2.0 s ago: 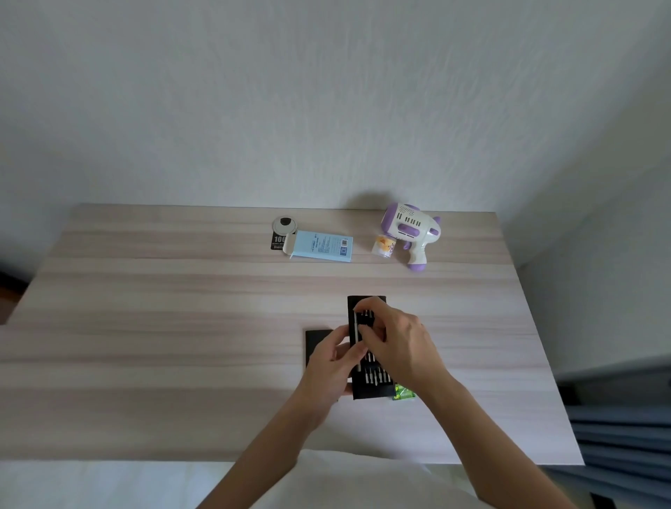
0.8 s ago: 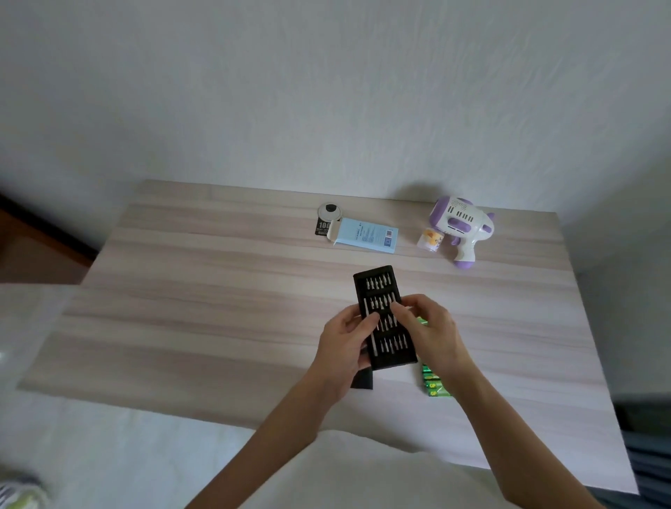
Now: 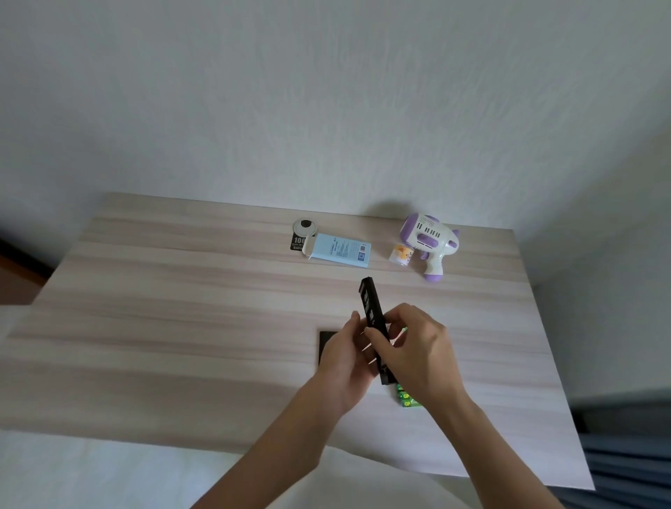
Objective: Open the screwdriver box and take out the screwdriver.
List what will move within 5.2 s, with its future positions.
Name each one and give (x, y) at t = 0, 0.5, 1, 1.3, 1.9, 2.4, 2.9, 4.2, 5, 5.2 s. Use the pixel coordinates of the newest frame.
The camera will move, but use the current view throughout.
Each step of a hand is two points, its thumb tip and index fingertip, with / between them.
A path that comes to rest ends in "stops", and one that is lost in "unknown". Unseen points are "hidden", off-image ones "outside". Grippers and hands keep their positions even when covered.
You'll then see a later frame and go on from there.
black screwdriver bit tray: (377, 330) (382, 336) (386, 331) (386, 332) (386, 331) (384, 337) (380, 336) (376, 335) (318, 349) (299, 351)
slim silver screwdriver: (359, 351) (368, 358) (359, 335) (361, 347) (361, 347) (359, 346) (356, 341) (351, 340) (295, 354) (277, 355)
left hand: (357, 319)/(385, 325) (370, 322)/(394, 328) (381, 331)/(390, 325) (381, 335)/(389, 326) (381, 334)/(389, 325) (382, 338)/(388, 333) (377, 339)/(382, 332) (373, 336)/(379, 330) (306, 350)/(317, 347) (288, 352)/(297, 350)
right hand: (371, 333)/(383, 333) (386, 330)/(391, 334) (400, 322)/(399, 324) (404, 322)/(404, 317) (397, 319)/(386, 314) (392, 328)/(391, 329) (384, 322)/(387, 325) (379, 313)/(378, 313) (336, 345)/(336, 344) (312, 350)/(315, 350)

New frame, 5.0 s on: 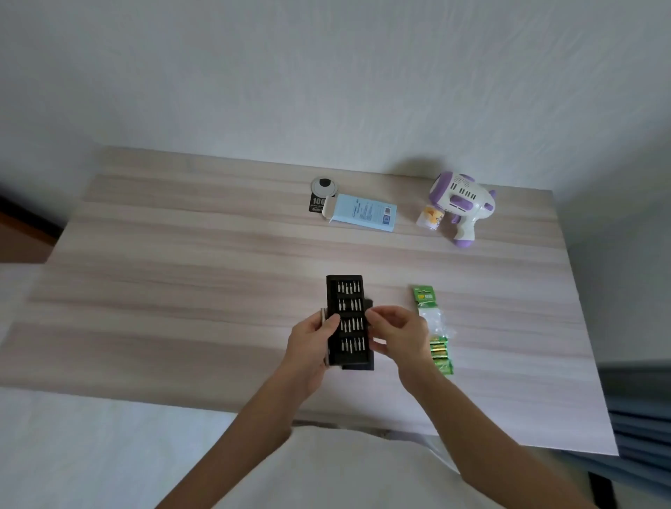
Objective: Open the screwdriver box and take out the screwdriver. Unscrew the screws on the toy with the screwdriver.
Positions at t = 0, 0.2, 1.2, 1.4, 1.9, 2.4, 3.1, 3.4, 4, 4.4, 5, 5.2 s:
black screwdriver bit tray: (348, 320) (327, 321) (313, 330) stops
slim silver screwdriver: (324, 325) (304, 325) (276, 324) (294, 301) (427, 287) (458, 305) (440, 298) (428, 289) (415, 274) (409, 273) (426, 276) (431, 281)
white and purple toy bubble gun: (462, 199) (462, 199) (462, 199) (462, 199) (462, 199) (462, 199) (462, 199) (462, 199) (462, 199) (462, 199) (466, 199) (486, 209)
left hand: (336, 322)/(347, 318) (315, 322)/(324, 319) (282, 320)/(282, 337) (302, 297)/(302, 316) (431, 290)/(433, 290) (475, 306)/(478, 307) (457, 301)/(459, 300) (445, 293)/(445, 293) (414, 279)/(417, 280) (409, 278)/(413, 277) (428, 280)/(433, 278) (433, 283)/(442, 283)
right hand: (369, 316)/(368, 315) (341, 320)/(343, 320) (338, 327)/(337, 329) (368, 318)/(363, 318) (484, 288)/(483, 282) (503, 306)/(502, 304) (487, 299)/(484, 295) (469, 289)/(468, 293) (484, 279)/(486, 270) (487, 224)/(502, 208) (471, 217)/(478, 203) (488, 228)/(500, 214)

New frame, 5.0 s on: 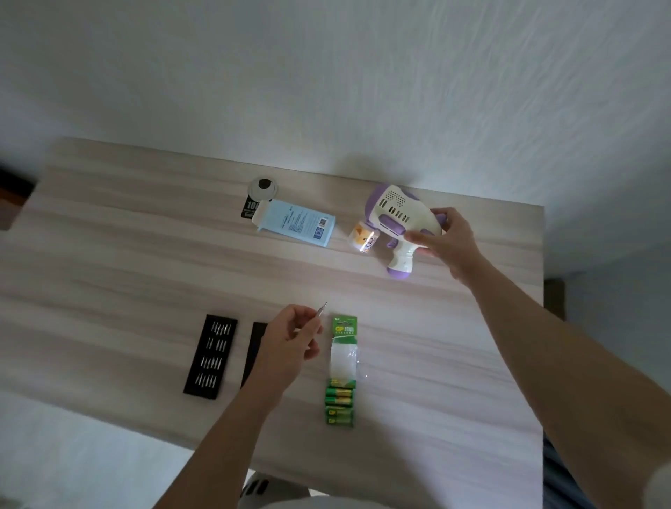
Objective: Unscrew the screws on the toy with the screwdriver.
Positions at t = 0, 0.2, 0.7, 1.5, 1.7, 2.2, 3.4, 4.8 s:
slim silver screwdriver: (311, 318) (310, 326) (311, 364) (318, 391) (326, 394) (367, 481) (472, 467) (452, 472)
white and purple toy bubble gun: (404, 217) (414, 236) (428, 404) (397, 432) (399, 441) (399, 441) (414, 426) (414, 424)
left hand: (315, 322)/(318, 322) (314, 329)/(321, 330) (315, 370)/(320, 377) (321, 399)/(328, 405) (329, 398)/(333, 406) (382, 468)/(379, 473) (424, 464)/(438, 394) (430, 465)/(439, 408)
right hand: (406, 240)/(424, 222) (413, 260)/(438, 241) (410, 437)/(462, 414) (378, 451)/(436, 431) (383, 464)/(446, 441) (395, 501)/(375, 487) (486, 467)/(469, 467) (456, 463)/(448, 472)

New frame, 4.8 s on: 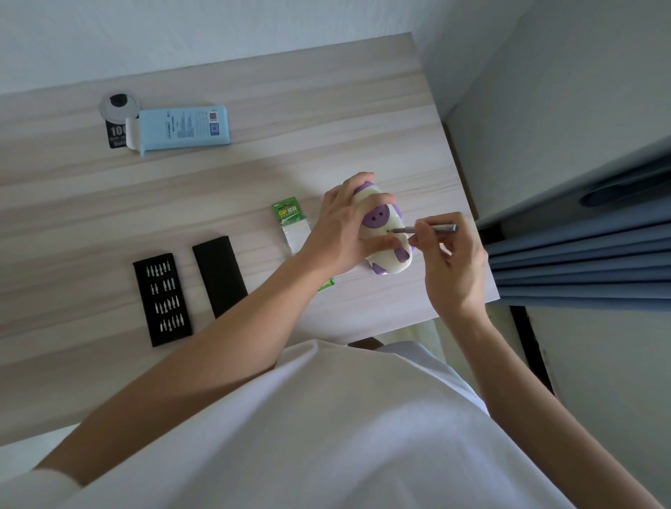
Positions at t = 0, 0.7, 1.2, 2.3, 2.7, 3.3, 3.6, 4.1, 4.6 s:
slim silver screwdriver: (424, 229) (414, 224) (414, 225) (416, 223) stops
right hand: (423, 223)/(420, 229) (405, 215)/(424, 234) (407, 229)/(416, 234) (405, 219)/(424, 231) (407, 220)/(409, 218) (407, 212)/(422, 220) (417, 223)/(410, 225) (412, 220)/(411, 223) (413, 220)/(410, 222)

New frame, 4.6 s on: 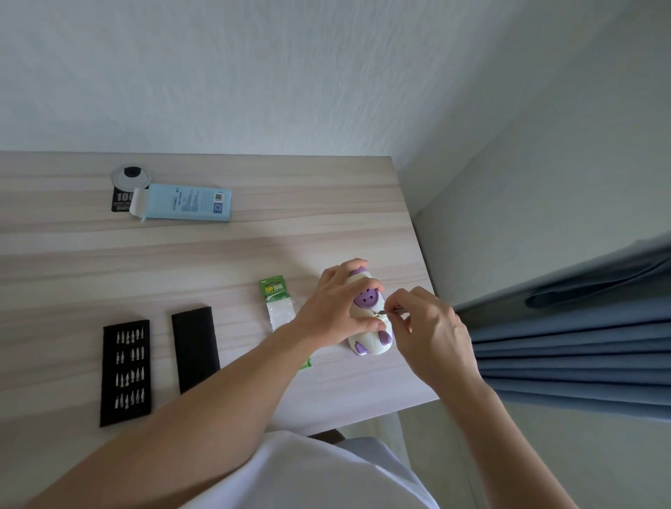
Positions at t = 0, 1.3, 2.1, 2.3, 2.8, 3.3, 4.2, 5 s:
right hand: (394, 313)/(392, 315) (394, 310)/(407, 324) (392, 313)/(398, 312) (394, 309)/(407, 326) (393, 307)/(407, 322) (391, 304)/(411, 318) (392, 315)/(391, 317) (391, 310)/(402, 319)

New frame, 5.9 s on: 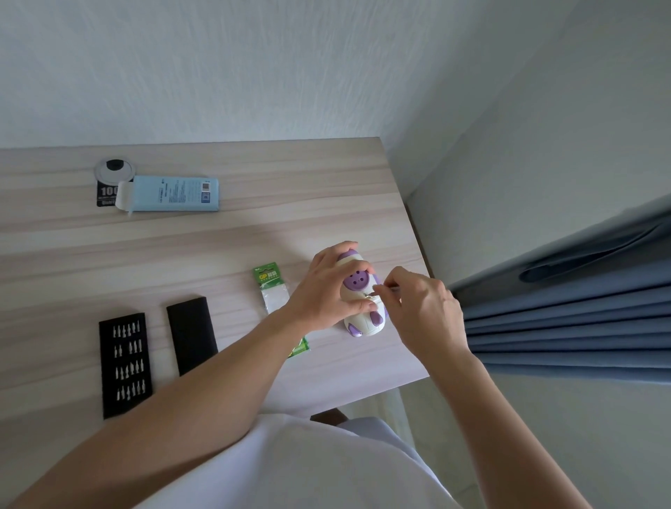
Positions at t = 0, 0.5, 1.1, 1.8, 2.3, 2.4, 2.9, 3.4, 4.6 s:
slim silver screwdriver: (391, 291) (395, 284) (393, 286) (394, 283) (394, 286) (397, 285) (400, 286) (409, 288) (381, 267)
left hand: (374, 307)/(371, 275) (377, 301)/(377, 269) (377, 301)/(377, 268) (377, 301)/(377, 269) (376, 302)/(376, 268) (377, 301)/(376, 268) (377, 302)/(377, 264) (376, 305)/(372, 257) (368, 297)/(364, 296)
right hand: (383, 285)/(395, 297) (387, 281)/(401, 292) (389, 286)/(393, 292) (384, 283)/(385, 282) (382, 283)/(391, 287) (388, 281)/(400, 295) (391, 281)/(396, 292) (405, 284)/(399, 282) (389, 271)/(380, 272)

